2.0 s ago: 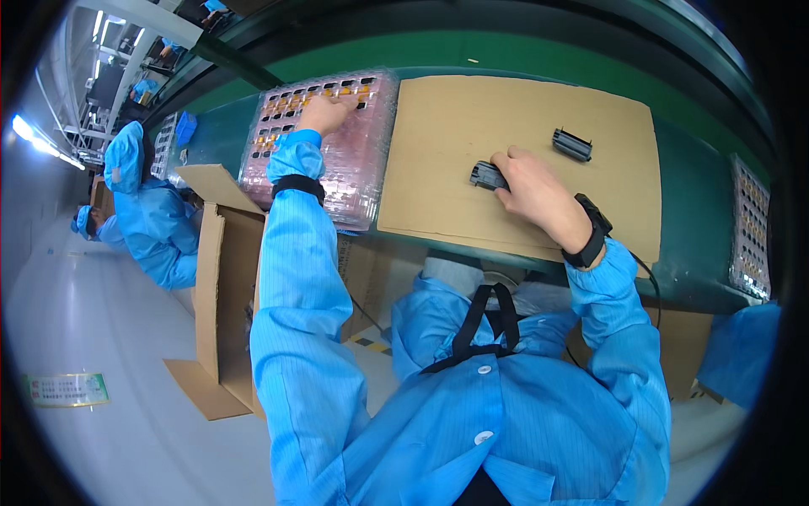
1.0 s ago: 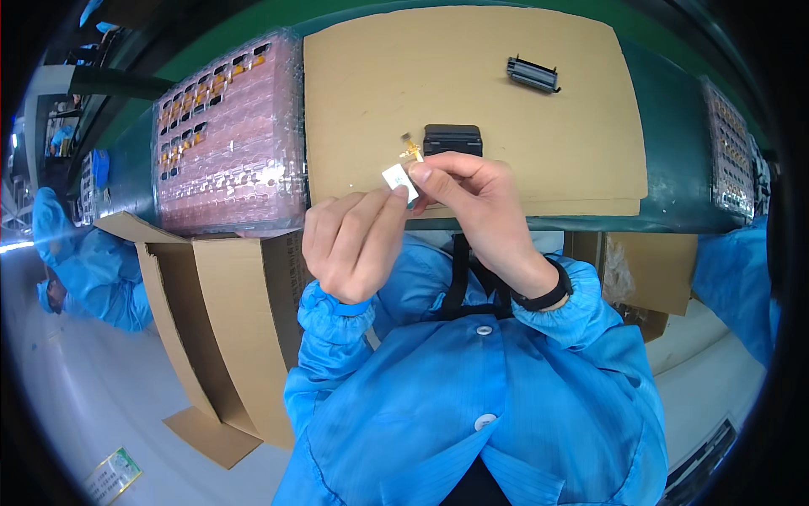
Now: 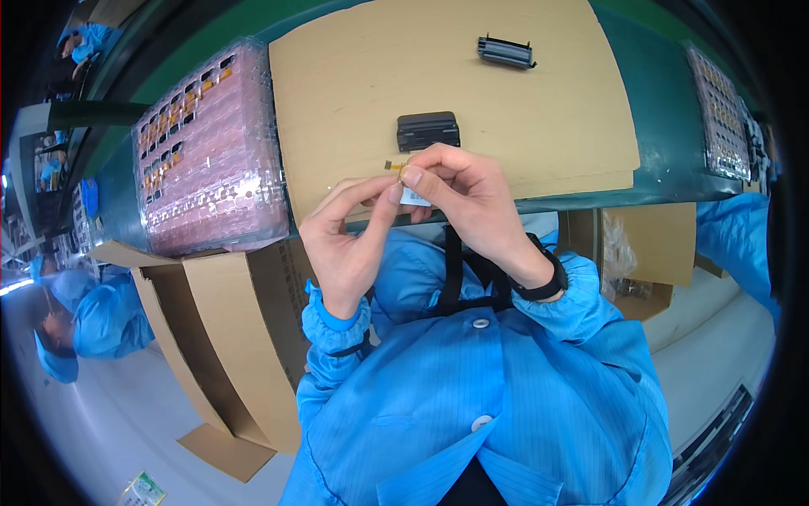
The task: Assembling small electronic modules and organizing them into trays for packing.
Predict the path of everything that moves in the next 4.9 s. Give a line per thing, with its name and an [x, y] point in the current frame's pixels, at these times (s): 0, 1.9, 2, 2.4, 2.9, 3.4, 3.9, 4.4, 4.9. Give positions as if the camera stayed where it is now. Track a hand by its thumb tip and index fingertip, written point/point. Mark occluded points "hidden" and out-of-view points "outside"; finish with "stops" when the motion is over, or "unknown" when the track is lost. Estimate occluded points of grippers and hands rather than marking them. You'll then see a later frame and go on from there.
black plastic housing: [427, 130] [427, 130] [427, 130] [436, 128] [429, 127] [427, 118] [438, 143] [458, 115] [470, 123]
small display module with orange flex cable: [411, 186] [498, 156] [497, 156] [519, 154] [527, 156] [524, 162] [530, 163] [525, 160] [513, 166]
left hand: [393, 193]/[392, 177] [470, 152]/[467, 146] [467, 152]/[463, 144] [454, 144]/[450, 107] [470, 127]/[450, 114] [454, 108]/[444, 111] [480, 136]/[447, 95] [483, 142]/[479, 123] [480, 153]/[479, 123]
right hand: [413, 173]/[404, 183] [502, 141]/[487, 144] [502, 142]/[487, 145] [522, 144]/[509, 146] [531, 140]/[517, 147] [527, 147]/[511, 151] [538, 156]/[528, 156] [528, 158]/[520, 156] [515, 152]/[502, 156]

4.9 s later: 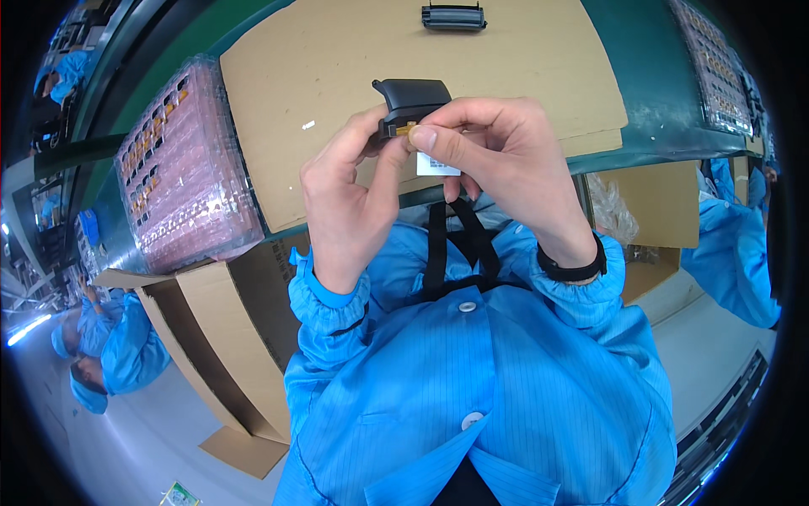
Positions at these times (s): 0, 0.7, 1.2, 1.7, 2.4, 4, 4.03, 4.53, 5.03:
black plastic housing: [412, 104] [420, 106] [417, 109] [416, 110] [406, 110] [388, 133] [388, 132] [392, 134] [400, 129]
small display module with orange flex cable: [430, 152] [437, 152] [437, 156] [435, 157] [419, 154] [398, 159] [398, 158] [394, 159] [404, 152]
left hand: [397, 142]/[390, 108] [413, 143]/[401, 104] [405, 145]/[402, 112] [408, 148]/[399, 112] [380, 146]/[381, 125] [341, 148]/[370, 132] [341, 146]/[371, 132] [358, 141]/[353, 136] [377, 149]/[367, 150]
right hand: [426, 135]/[417, 142] [435, 133]/[426, 142] [435, 139]/[423, 147] [432, 140]/[423, 148] [422, 145]/[426, 150] [425, 124]/[417, 130] [424, 125]/[416, 130] [419, 139]/[416, 145] [405, 163]/[399, 173]

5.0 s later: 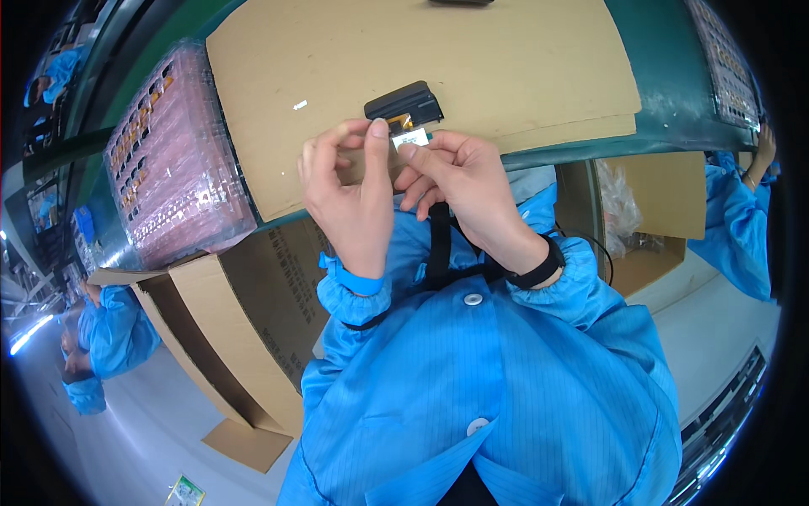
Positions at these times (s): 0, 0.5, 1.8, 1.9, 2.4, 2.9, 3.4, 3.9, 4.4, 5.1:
black plastic housing: [403, 108] [404, 103] [390, 107] [390, 107] [390, 107] [394, 102] [382, 119] [365, 108] [364, 116] [362, 103]
small display module with orange flex cable: [407, 134] [411, 126] [401, 125] [401, 125] [401, 125] [410, 122] [390, 144] [369, 137] [367, 139] [349, 123]
left hand: [376, 131]/[365, 132] [399, 136]/[391, 135] [292, 142]/[283, 120] [304, 137]/[294, 120] [305, 141]/[287, 116] [380, 115]/[359, 101] [343, 128]/[342, 107] [345, 141]/[323, 94] [364, 135]/[331, 92] [367, 111]/[301, 77]
right hand: [410, 147]/[402, 158] [421, 136]/[413, 159] [436, 151]/[440, 166] [456, 144]/[455, 155] [469, 140]/[470, 151] [464, 153]/[467, 141] [436, 157]/[411, 144] [414, 124]/[411, 104] [417, 117]/[422, 96] [397, 90]/[393, 94]

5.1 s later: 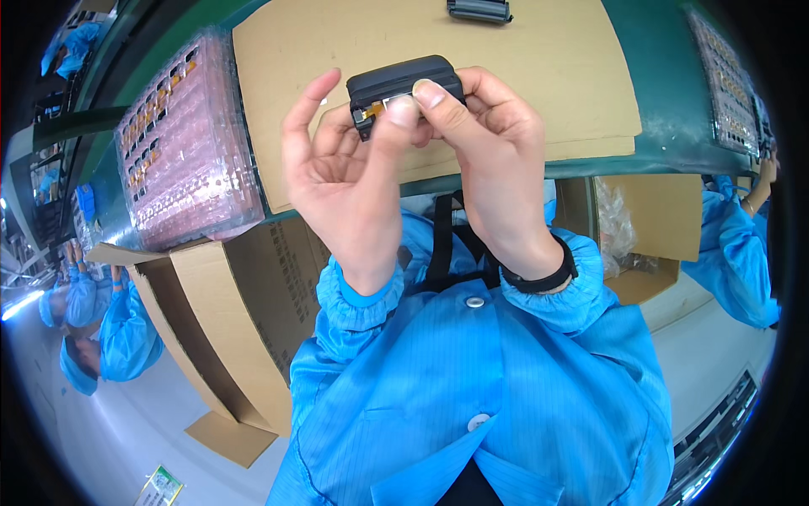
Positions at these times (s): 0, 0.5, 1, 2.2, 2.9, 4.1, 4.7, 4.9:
black plastic housing: [404, 94] outside outside outside stops
black plastic housing: [479, 10] [479, 10] [479, 10] [389, 126] [309, 150] [288, 135] stops
small display module with orange flex cable: [393, 108] outside outside hidden hidden hidden hidden hidden
small display module with orange flex cable: [154, 151] [154, 151] [154, 151] [151, 156] [143, 138] [334, 178] [417, 157] [401, 163]
left hand: [398, 106]/[341, 72] [367, 137]/[348, 119] [298, 212]/[295, 190] [113, 193]/[114, 189] [108, 181]/[103, 178] [267, 212]/[258, 198] [174, 210]/[168, 203] [167, 211]/[157, 201]
right hand: [423, 92]/[418, 96] outside/[496, 3] outside [339, 169]/[339, 130] [267, 178]/[248, 142] [249, 188]/[249, 184] [346, 154]/[340, 155] [329, 163]/[322, 167]

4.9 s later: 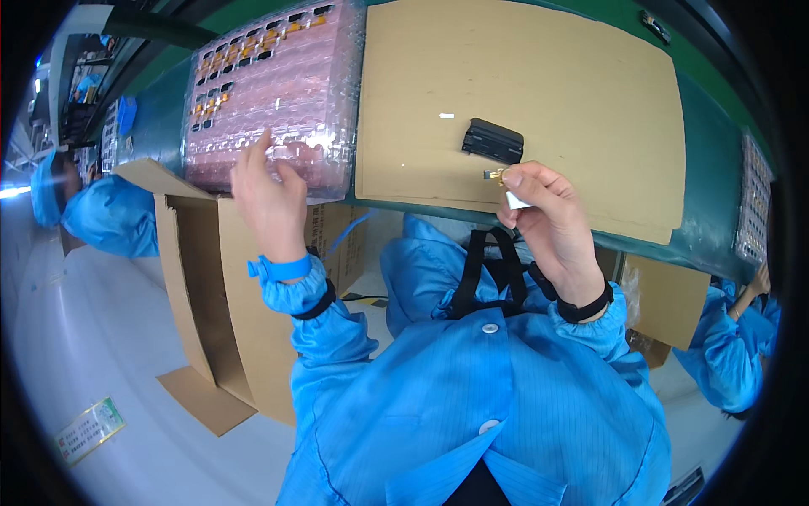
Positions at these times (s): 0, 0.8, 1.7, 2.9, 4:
black plastic housing: [493, 142] [475, 116] [435, 132] [464, 165] [468, 175]
small display module with orange flex cable: [513, 191] [487, 154] [442, 160] [473, 186] [469, 208]
left hand: [278, 153]/[269, 136] [456, 150]/[448, 122] [405, 161]/[399, 141] [415, 180]/[426, 158] [408, 209]/[415, 171]
right hand: [518, 178]/[506, 177] [488, 140]/[473, 144] [464, 147]/[485, 128] [491, 151]/[465, 154] [495, 196]/[483, 180]

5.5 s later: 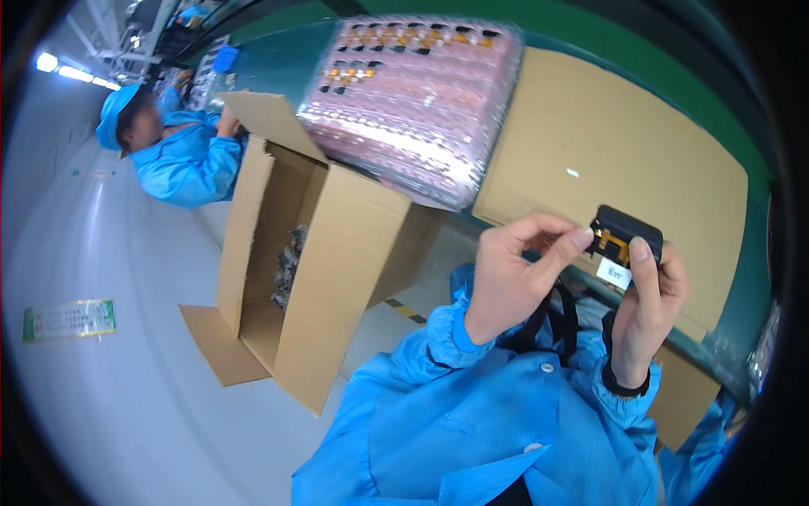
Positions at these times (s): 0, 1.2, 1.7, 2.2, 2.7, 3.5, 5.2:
black plastic housing: [626, 237] [610, 189] [542, 134] [521, 128] [606, 157] [655, 207] [639, 201]
small display module with orange flex cable: [614, 262] [611, 208] [548, 148] [526, 141] [605, 177] [648, 221] [651, 221]
left hand: [579, 239]/[578, 235] [532, 174]/[521, 168] [276, 128]/[286, 129] [386, 120]/[369, 100] [576, 158]/[572, 132] [631, 195]/[633, 175] [405, 151]/[399, 170]
right hand: [642, 244]/[636, 258] [636, 181]/[626, 183] [563, 121]/[553, 129] [538, 119]/[528, 125] [618, 156]/[606, 162] [666, 204]/[653, 210] [673, 192]/[666, 201]

